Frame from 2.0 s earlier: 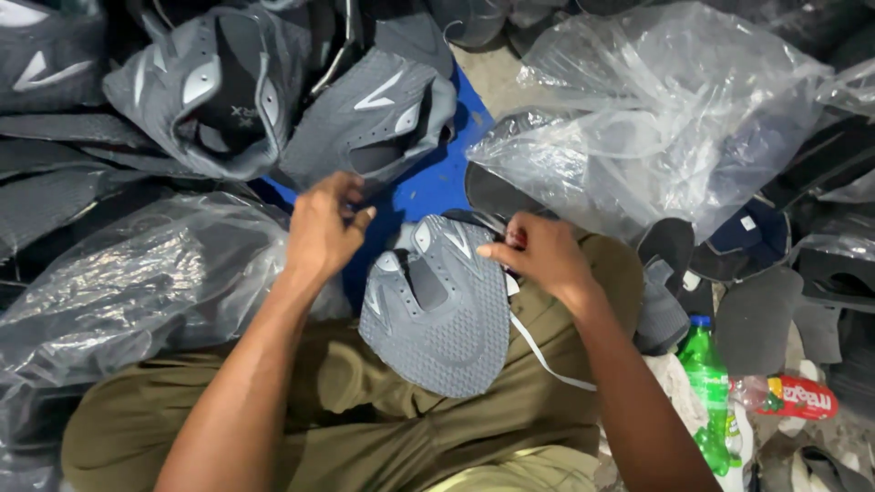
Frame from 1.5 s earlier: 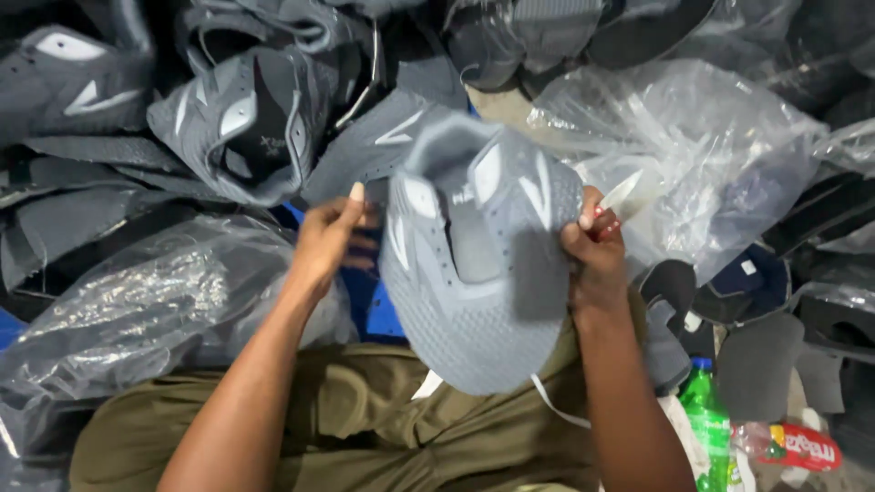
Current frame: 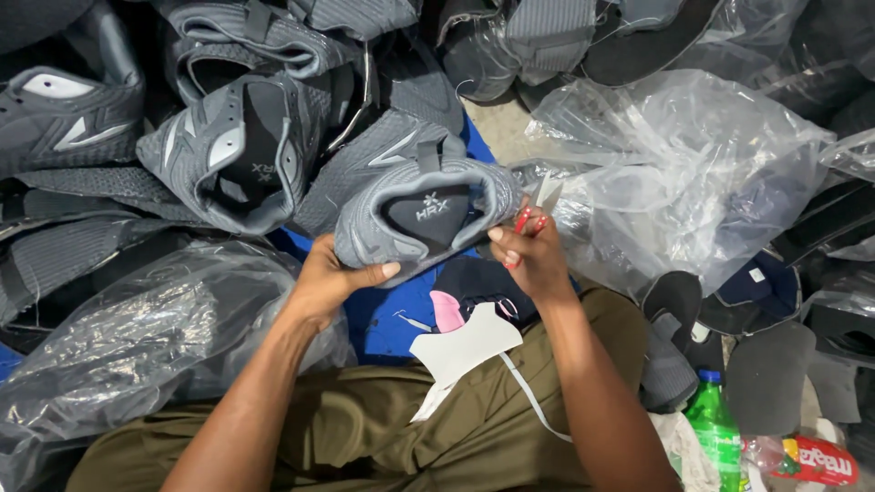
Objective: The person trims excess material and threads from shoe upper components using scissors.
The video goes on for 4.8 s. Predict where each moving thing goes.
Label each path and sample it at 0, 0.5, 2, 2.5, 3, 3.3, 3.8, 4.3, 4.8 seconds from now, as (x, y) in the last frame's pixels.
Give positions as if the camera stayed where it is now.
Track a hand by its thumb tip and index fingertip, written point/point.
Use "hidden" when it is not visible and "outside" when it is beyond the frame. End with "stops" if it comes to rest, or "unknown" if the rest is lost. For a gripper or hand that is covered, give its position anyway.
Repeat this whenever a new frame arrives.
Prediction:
gray knit shoe upper: (424, 216) (443, 218) (447, 278) (449, 258) (453, 266) (435, 299) (427, 295) stops
red-handled thread snips: (535, 213) (554, 214) (529, 210) (536, 202) (557, 208) (516, 208) (504, 218) stops
left hand: (393, 272)/(390, 246) (398, 274)/(382, 214) (406, 278)/(412, 257) (293, 196)/(308, 218) (397, 272)/(370, 220) (391, 285)/(394, 275) (390, 272)/(385, 246) (307, 198)/(315, 219) (364, 260)/(350, 266)
right hand: (495, 234)/(505, 213) (505, 240)/(521, 224) (502, 220)/(515, 224) (512, 210)/(516, 214) (532, 216)/(542, 219) (489, 225)/(480, 222) (469, 243)/(463, 234) stops

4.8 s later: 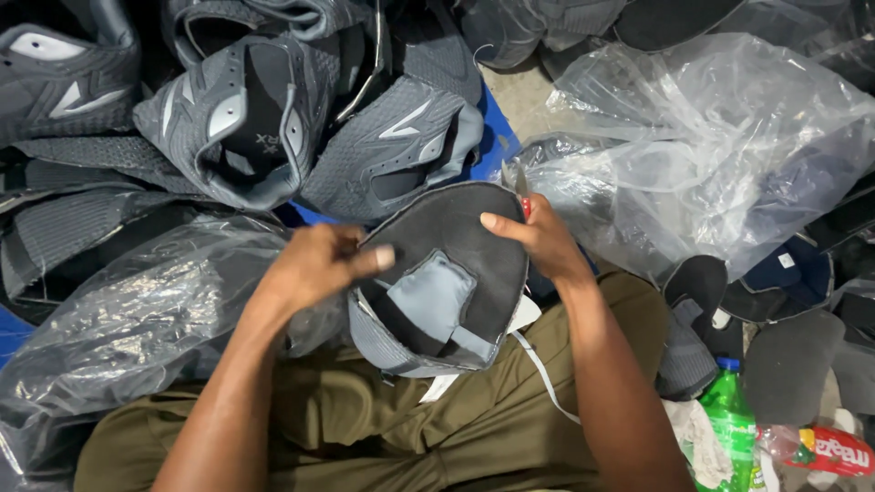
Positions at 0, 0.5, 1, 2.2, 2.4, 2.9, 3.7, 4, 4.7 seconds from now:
gray knit shoe upper: (437, 277) (433, 200) (441, 201) (420, 200) (411, 209) (414, 168) (418, 184) (423, 193) (429, 200)
red-handled thread snips: (525, 200) hidden hidden (518, 204) (516, 206) (511, 210) (510, 204) (515, 202) (555, 171)
left hand: (376, 241)/(362, 246) (346, 198)/(342, 193) (353, 203)/(355, 191) (368, 206)/(351, 204) (358, 201)/(348, 188) (365, 196)/(353, 210) (374, 204)/(364, 211) (391, 223)/(380, 225) (380, 216)/(392, 219)
right hand: (486, 222)/(479, 216) (490, 229)/(503, 220) (483, 226)/(486, 181) (475, 222)/(477, 197) (465, 243)/(463, 199) (477, 219)/(467, 198) (482, 227)/(483, 218) (471, 230)/(492, 160) (525, 175)/(534, 187)

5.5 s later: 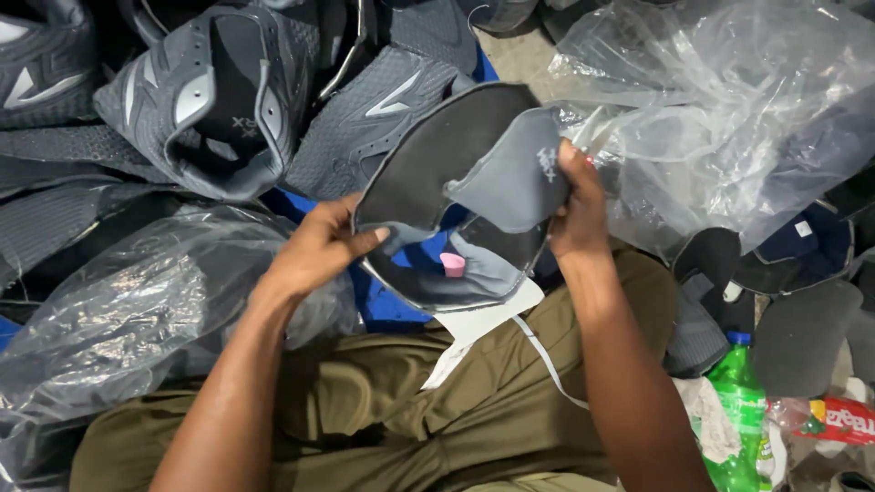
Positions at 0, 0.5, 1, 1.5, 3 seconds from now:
gray knit shoe upper: (462, 202) (454, 213) (438, 209) (408, 167) (401, 183)
red-handled thread snips: (582, 144) (582, 160) (548, 170) (512, 189) (535, 195)
left hand: (387, 238)/(398, 208) (371, 226)/(384, 206) (369, 209)/(369, 201) (340, 192)/(339, 192) (427, 305)/(425, 286)
right hand: (563, 150)/(556, 162) (569, 178)/(547, 176) (525, 183)/(508, 175) (473, 206)/(492, 221) (508, 199)/(496, 194)

